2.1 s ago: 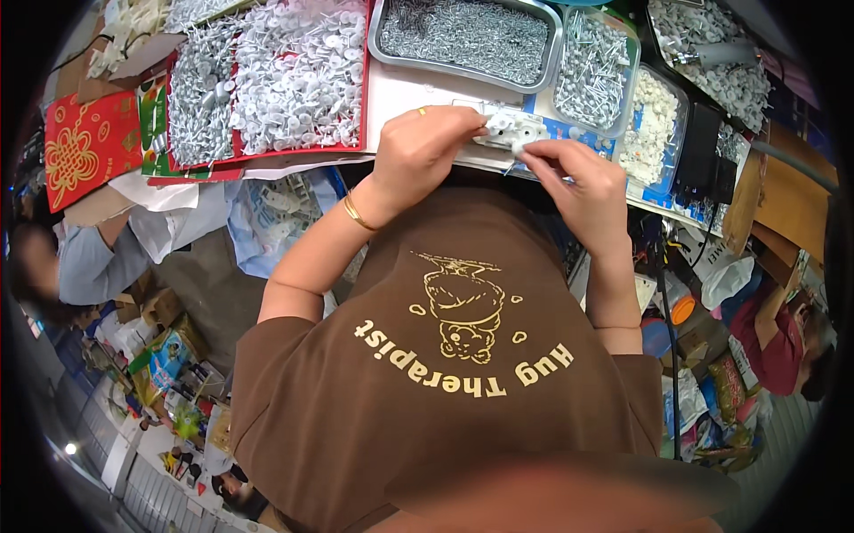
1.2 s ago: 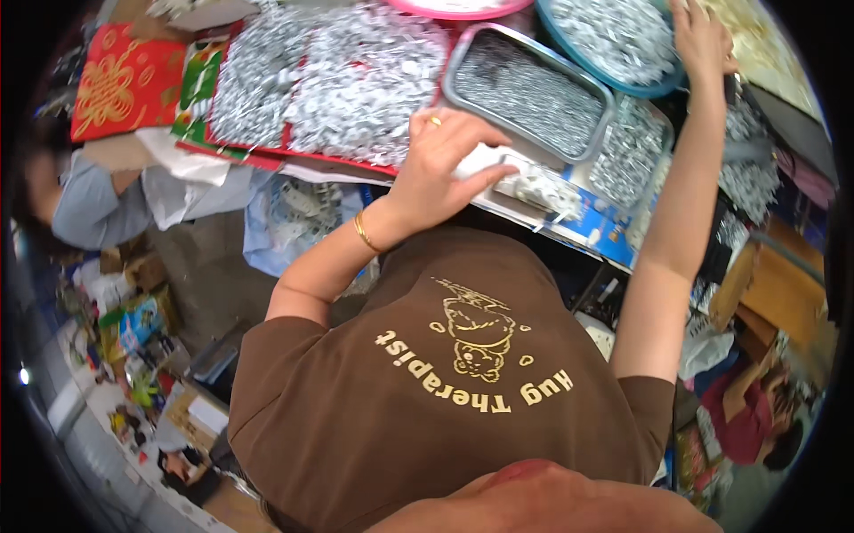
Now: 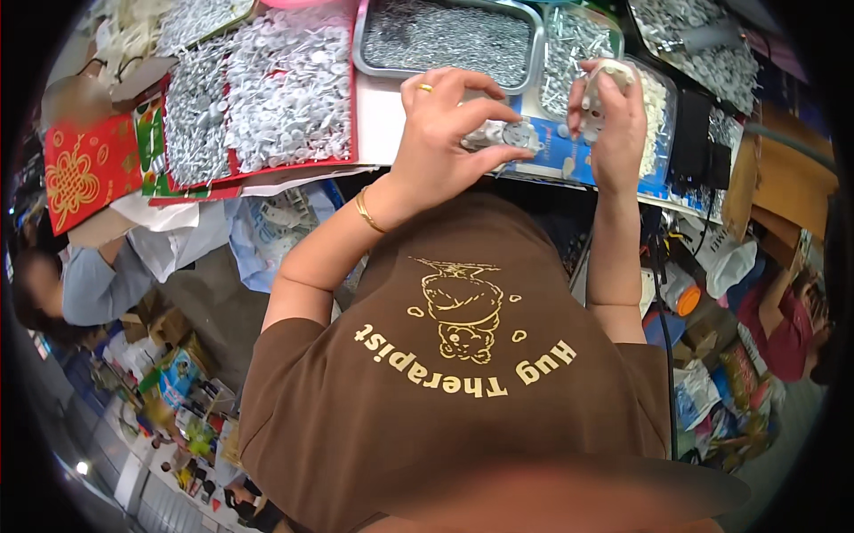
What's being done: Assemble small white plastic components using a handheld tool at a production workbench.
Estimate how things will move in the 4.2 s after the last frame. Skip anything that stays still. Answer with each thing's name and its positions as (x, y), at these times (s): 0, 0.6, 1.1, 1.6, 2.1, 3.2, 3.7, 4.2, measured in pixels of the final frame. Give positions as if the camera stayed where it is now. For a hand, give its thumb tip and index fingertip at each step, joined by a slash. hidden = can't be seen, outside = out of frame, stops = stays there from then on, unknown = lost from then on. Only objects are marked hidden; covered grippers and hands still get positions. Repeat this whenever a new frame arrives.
white plastic cover with holes: (600, 93) (587, 127) (574, 123) (498, 130) (506, 130) stops
left hand: (517, 155)/(511, 122) (521, 153)/(511, 131) (521, 153)/(518, 111) (458, 145)/(456, 132) (493, 166)/(482, 113) (474, 154)/(490, 124) (470, 144)/(489, 114) (488, 148)/(473, 118)
right hand: (603, 75)/(583, 63) (622, 115)/(584, 113) (600, 116)/(572, 120) (500, 148)/(501, 113) (514, 153)/(516, 109) (519, 154)/(519, 117) (497, 191)/(515, 168) (546, 137)/(549, 138)

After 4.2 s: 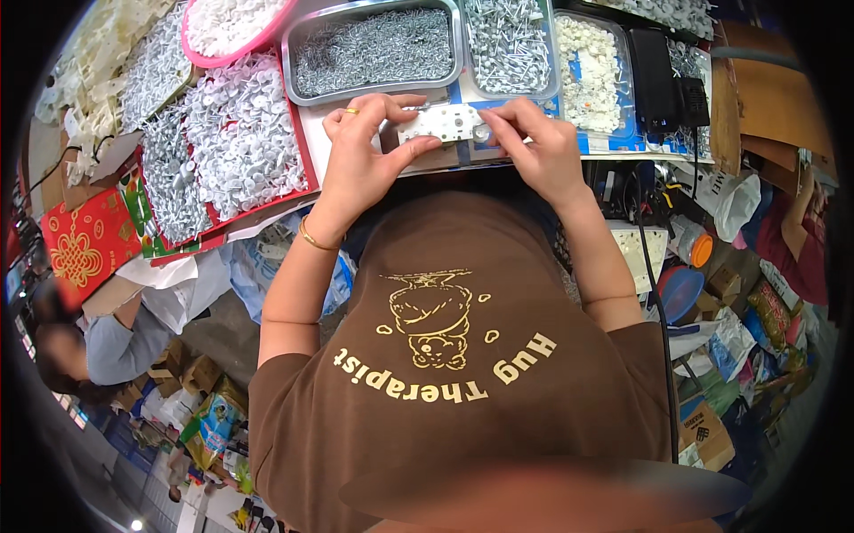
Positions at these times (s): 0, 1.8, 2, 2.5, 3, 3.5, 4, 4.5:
left hand: (433, 146)/(410, 121) (368, 62)/(368, 57) (377, 105)/(377, 103) (388, 129)/(385, 123) (393, 140)/(387, 137) (380, 57)/(368, 60) (368, 55)/(365, 55) (376, 52)/(360, 51)
right hand: (488, 119)/(493, 118) (428, 54)/(431, 46) (449, 79)/(447, 69) (444, 44)/(444, 36) (427, 49)/(434, 45) (465, 97)/(474, 91) (468, 55)/(477, 55) (425, 54)/(432, 47)

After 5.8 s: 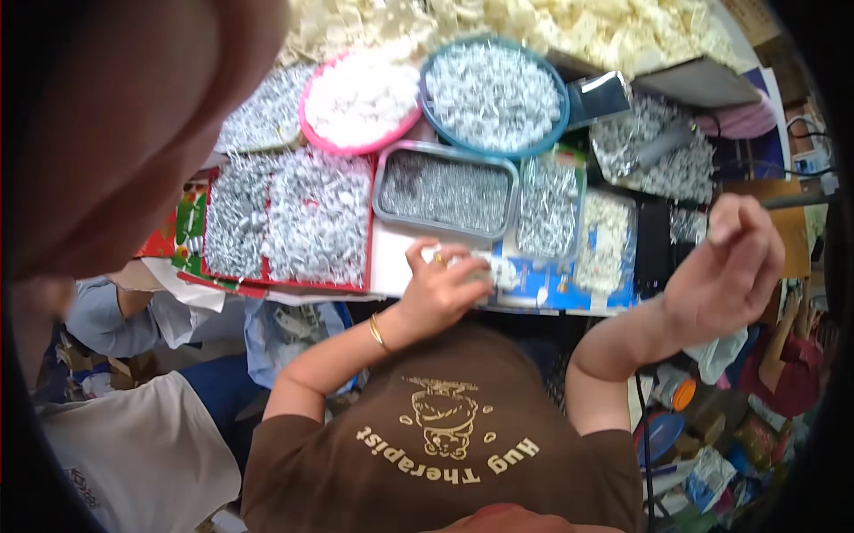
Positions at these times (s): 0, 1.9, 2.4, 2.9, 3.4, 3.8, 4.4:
grey electric screwdriver: (663, 144) (663, 144) (663, 144) (663, 144) (670, 139) (673, 132) (729, 201)
left hand: (483, 291)/(486, 287) (220, 493)/(168, 439) unknown

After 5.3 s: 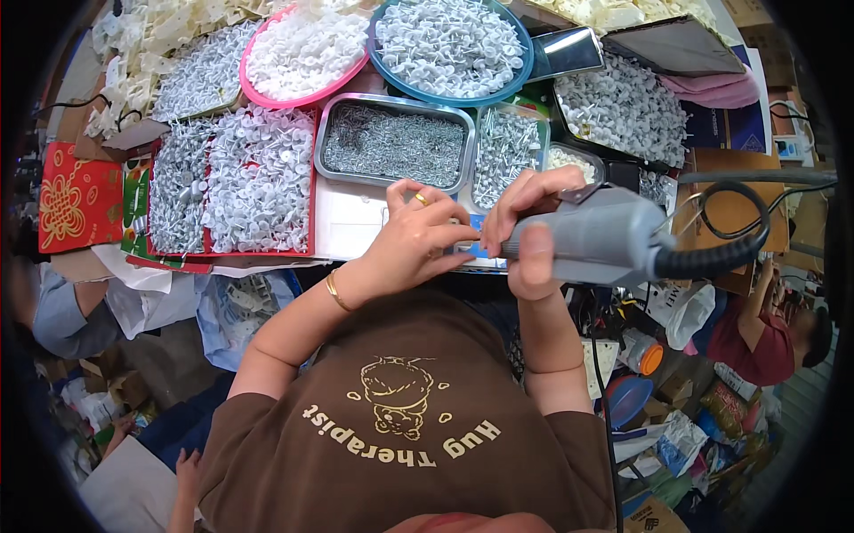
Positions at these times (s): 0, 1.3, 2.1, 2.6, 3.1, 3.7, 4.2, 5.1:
white plastic cover with holes: (435, 227) (435, 227) (435, 227) (435, 227) (435, 227) (328, 248) hidden hidden
grey electric screwdriver: (587, 240) (531, 192) (481, 233) (470, 241) (506, 210) (671, 107) (644, 113) (644, 113)
left hand: (463, 250)/(467, 242) (426, 251)/(410, 220) (429, 248)/(418, 217) (423, 246)/(411, 221) (415, 248)/(412, 217) (296, 250)/(312, 218) (223, 263)/(218, 268) (186, 33)/(170, 15)
right hand: (517, 223)/(522, 195) (462, 199)/(461, 184) (394, 257)/(414, 221) (376, 261)/(402, 230) (433, 224)/(439, 198) (678, 116)/(670, 111) (651, 181)/(655, 178) (705, 173)/(704, 175)

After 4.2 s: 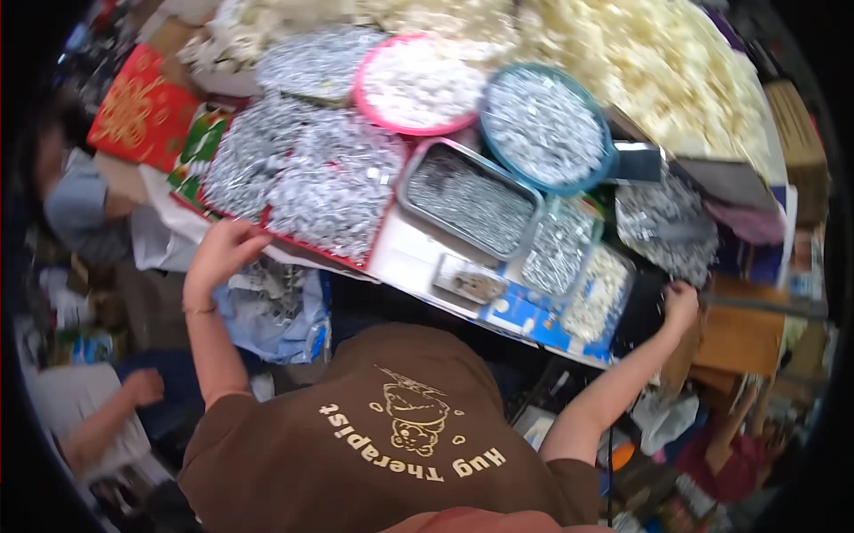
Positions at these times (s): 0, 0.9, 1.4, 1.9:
thin metal shaft: hidden (718, 287) (637, 262) (525, 288)
left hand: (265, 244)/(257, 246) (299, 10)/outside (340, 106)/(359, 95) (461, 308)/(478, 294)
right hand: (667, 288)/(672, 287) (717, 291)/(715, 292) (630, 256)/(631, 238) (533, 285)/(528, 269)

